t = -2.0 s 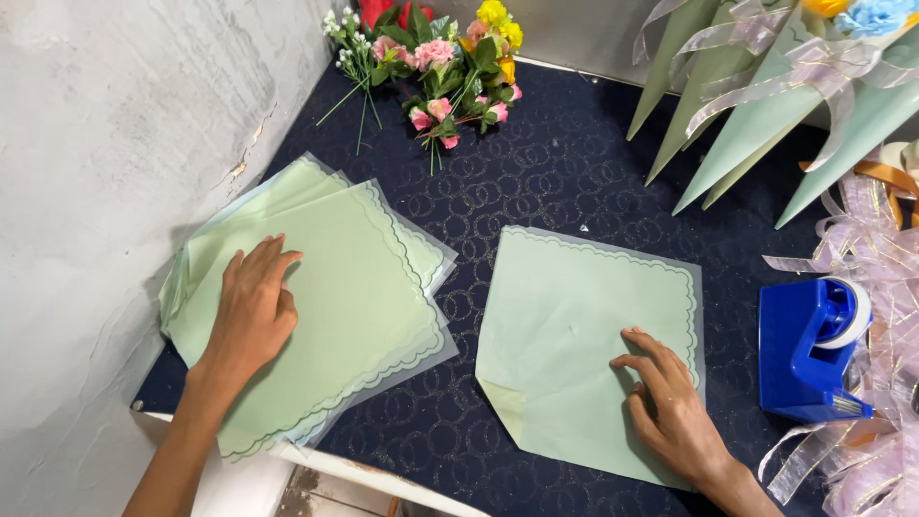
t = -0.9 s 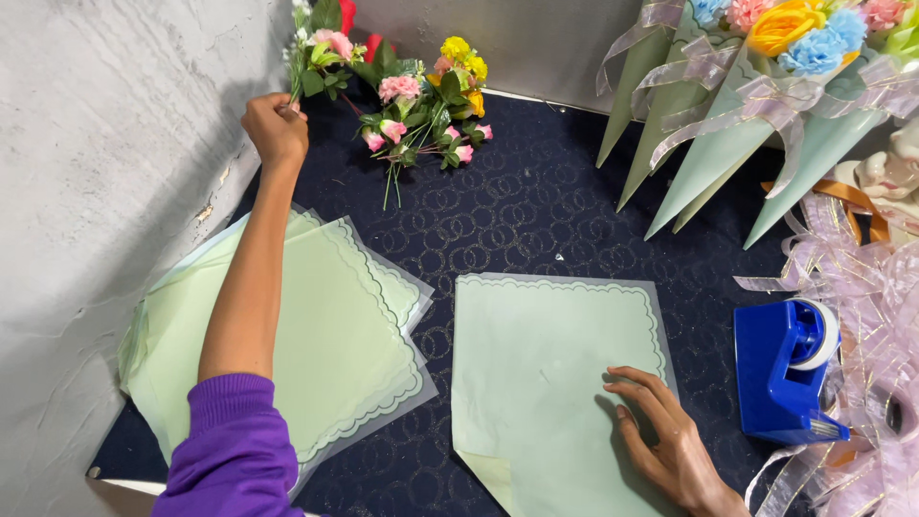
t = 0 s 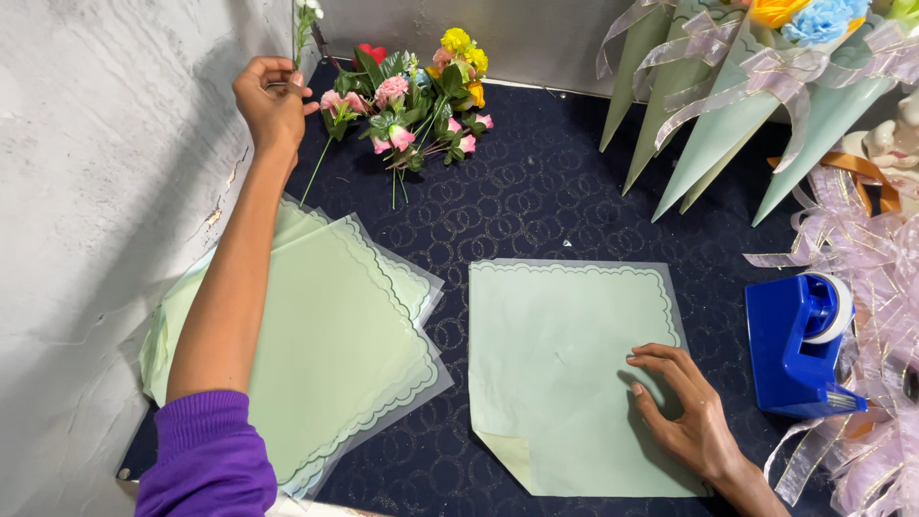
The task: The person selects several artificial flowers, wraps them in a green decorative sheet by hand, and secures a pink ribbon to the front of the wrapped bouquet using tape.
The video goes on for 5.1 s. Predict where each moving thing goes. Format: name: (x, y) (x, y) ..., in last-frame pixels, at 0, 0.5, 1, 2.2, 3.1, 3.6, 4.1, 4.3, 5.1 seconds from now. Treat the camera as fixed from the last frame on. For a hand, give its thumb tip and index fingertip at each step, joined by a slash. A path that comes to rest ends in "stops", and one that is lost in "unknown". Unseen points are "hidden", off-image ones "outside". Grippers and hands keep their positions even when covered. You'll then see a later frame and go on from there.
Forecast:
red and yellow artificial rose bunch: hidden hidden (395, 47) (495, 74) (487, 61) (452, 26) (501, 23) (605, 192) (637, 295)
white baby's breath sprig: (303, 20) (328, 27) (335, 76) stops
left hand: (296, 76)/(295, 68) (307, 98)/(304, 91) (338, 133)/(339, 131) (426, 109)/(423, 108) (432, 125)/(429, 115) (421, 90)/(437, 84) (482, 135)/(495, 148) (565, 281)/(588, 283) (521, 295)/(542, 292)
right hand: (638, 386)/(629, 364) (635, 388)/(628, 364) (635, 390)/(626, 365) (634, 391)/(625, 365) (631, 393)/(623, 368) (630, 394)/(623, 367) (634, 399)/(627, 371) (630, 369)/(628, 322) (606, 316)/(613, 314)

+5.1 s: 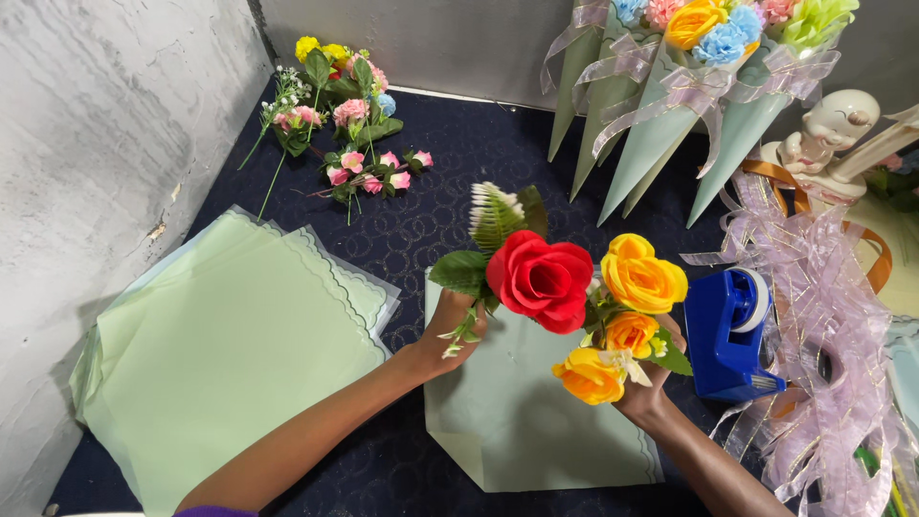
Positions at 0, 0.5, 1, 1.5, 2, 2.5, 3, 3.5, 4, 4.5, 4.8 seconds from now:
red and yellow artificial rose bunch: (574, 294) (599, 308) (595, 358) (595, 353) (615, 362) (632, 325) (645, 273) (662, 263) (650, 261) (659, 293) (662, 328)
left hand: (475, 300)/(494, 297) (486, 315)/(489, 328) (485, 330)/(531, 311) (483, 330)/(531, 295) (472, 325)/(532, 295) (493, 350)/(538, 329) (539, 338)/(551, 343) (552, 333)/(574, 329) (542, 335)/(573, 327) (550, 334)/(580, 329) (562, 336)/(585, 331)
right hand: (545, 315)/(552, 313) (587, 288)/(590, 289) (569, 300)/(570, 302) (570, 298)/(571, 301) (569, 300)/(568, 305) (567, 312)/(564, 325) (555, 316)/(553, 332) (565, 320)/(554, 332) (569, 312)/(542, 303) (560, 325)/(546, 302) (554, 328)/(557, 315)

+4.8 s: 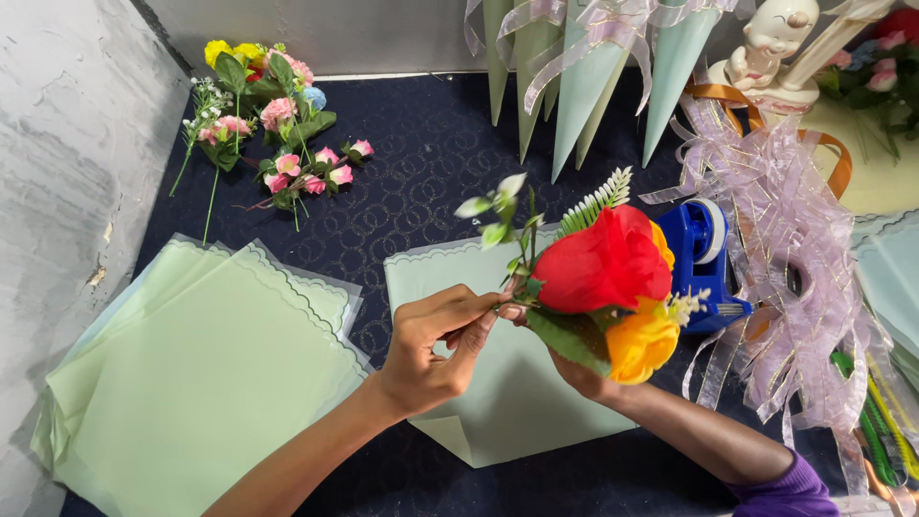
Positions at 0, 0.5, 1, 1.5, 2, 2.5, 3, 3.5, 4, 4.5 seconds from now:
red and yellow artificial rose bunch: (603, 280) (603, 300) (569, 262) (582, 279) (579, 279) (583, 281) (603, 274) (632, 313) (634, 316) (645, 331)
left hand: (495, 309)/(516, 300) (501, 324)/(502, 323) (478, 299)/(481, 293) (485, 303)/(490, 308) (486, 301)/(491, 303) (491, 303)/(493, 305) (501, 310)/(506, 315) (513, 353)/(534, 344) (511, 364)/(529, 341) (526, 371)/(539, 369)
right hand: (505, 298)/(508, 284) (540, 313)/(538, 305) (743, 298)/(735, 297) (767, 316)/(746, 315) (737, 335)/(726, 334) (731, 340)/(721, 343) (623, 390)/(622, 393) (540, 362)/(549, 335) (547, 360)/(567, 325) (544, 366)/(551, 353)

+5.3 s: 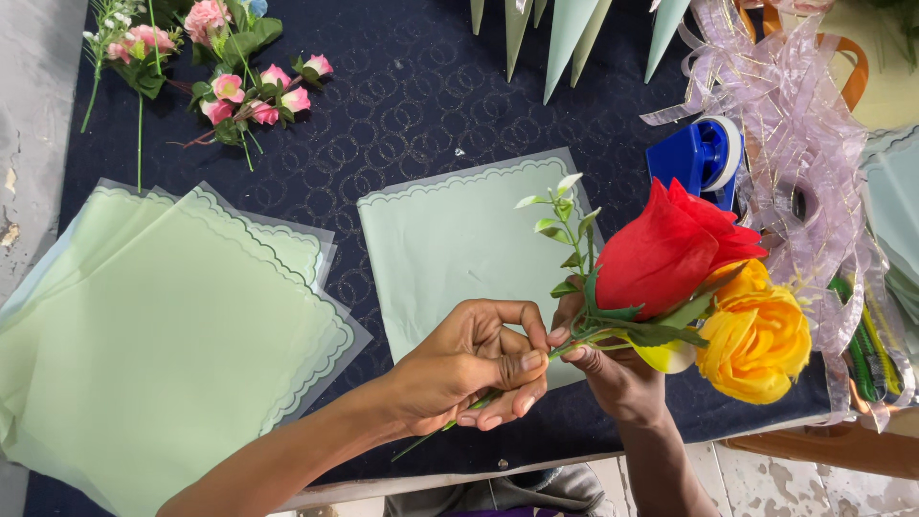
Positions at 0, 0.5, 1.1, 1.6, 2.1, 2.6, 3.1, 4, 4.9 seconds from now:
red and yellow artificial rose bunch: (675, 284) (686, 290) (673, 273) (674, 282) (636, 265) (638, 236) (645, 289) (582, 220) (415, 136)
left hand: (552, 357)/(539, 366) (549, 334)/(552, 343) (521, 336)/(536, 360) (551, 348)/(569, 350) (539, 354)/(546, 378) (553, 351)/(568, 350) (553, 377)/(568, 396) (553, 332)/(558, 325) (489, 251)/(489, 241)
right hand: (566, 350)/(558, 338) (574, 332)/(568, 312) (560, 340)/(569, 307) (568, 328)/(585, 298) (559, 344)/(552, 341) (554, 320)/(568, 290) (562, 337)/(549, 327) (547, 294)/(532, 300) (499, 319)/(502, 306)

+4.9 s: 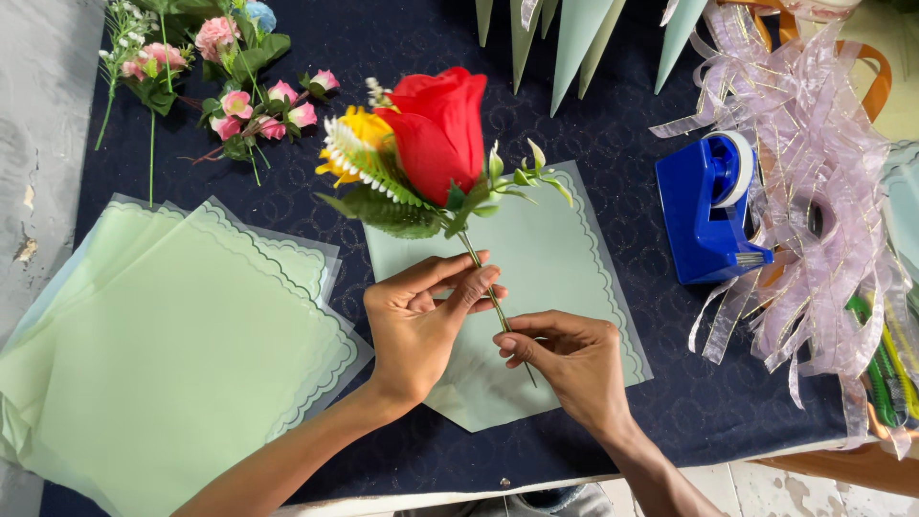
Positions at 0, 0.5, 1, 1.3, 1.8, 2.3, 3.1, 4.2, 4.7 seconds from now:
red and yellow artificial rose bunch: (416, 158) (423, 141) (414, 157) (431, 160) (428, 160) (422, 153) (377, 173) (380, 173) (375, 184)
left hand: (488, 276)/(489, 265) (518, 307)/(506, 272) (526, 319)/(517, 280) (529, 323)/(522, 290) (527, 319)/(519, 285) (525, 312)/(517, 284) (525, 315)/(509, 304) (521, 310)/(499, 306) (523, 317)/(503, 309)
right hand: (500, 340)/(503, 327) (516, 330)/(514, 314) (772, 254)/(775, 248) (758, 242)/(751, 249) (770, 260)/(762, 272) (752, 286)/(750, 286) (536, 339)/(539, 328) (521, 334)/(538, 354) (528, 337)/(538, 352)

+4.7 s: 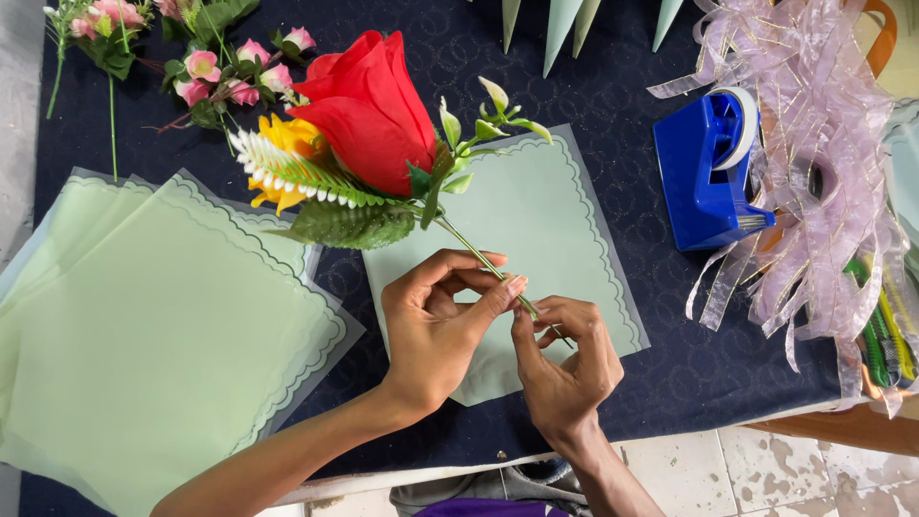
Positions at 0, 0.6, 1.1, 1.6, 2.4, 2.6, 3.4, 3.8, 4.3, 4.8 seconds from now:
red and yellow artificial rose bunch: (356, 144) (376, 141) (447, 142) (413, 149) (403, 183) (438, 166) (425, 178) (453, 152) (559, 136) (512, 129)
left hand: (520, 285)/(499, 277) (521, 283)/(503, 278) (534, 299)/(523, 280) (533, 296)/(520, 287) (525, 292)/(514, 285) (534, 301)/(520, 298) (539, 313)/(527, 301) (545, 300)/(533, 300) (498, 288)/(498, 247) (515, 325)/(506, 254)
right hand: (525, 306)/(536, 321) (520, 306)/(533, 306) (510, 336)/(501, 321) (520, 316)/(520, 322) (529, 311)/(528, 303) (527, 318)/(511, 321) (532, 322)/(523, 318) (541, 329)/(528, 322) (564, 303)/(564, 284) (561, 286)/(562, 271)

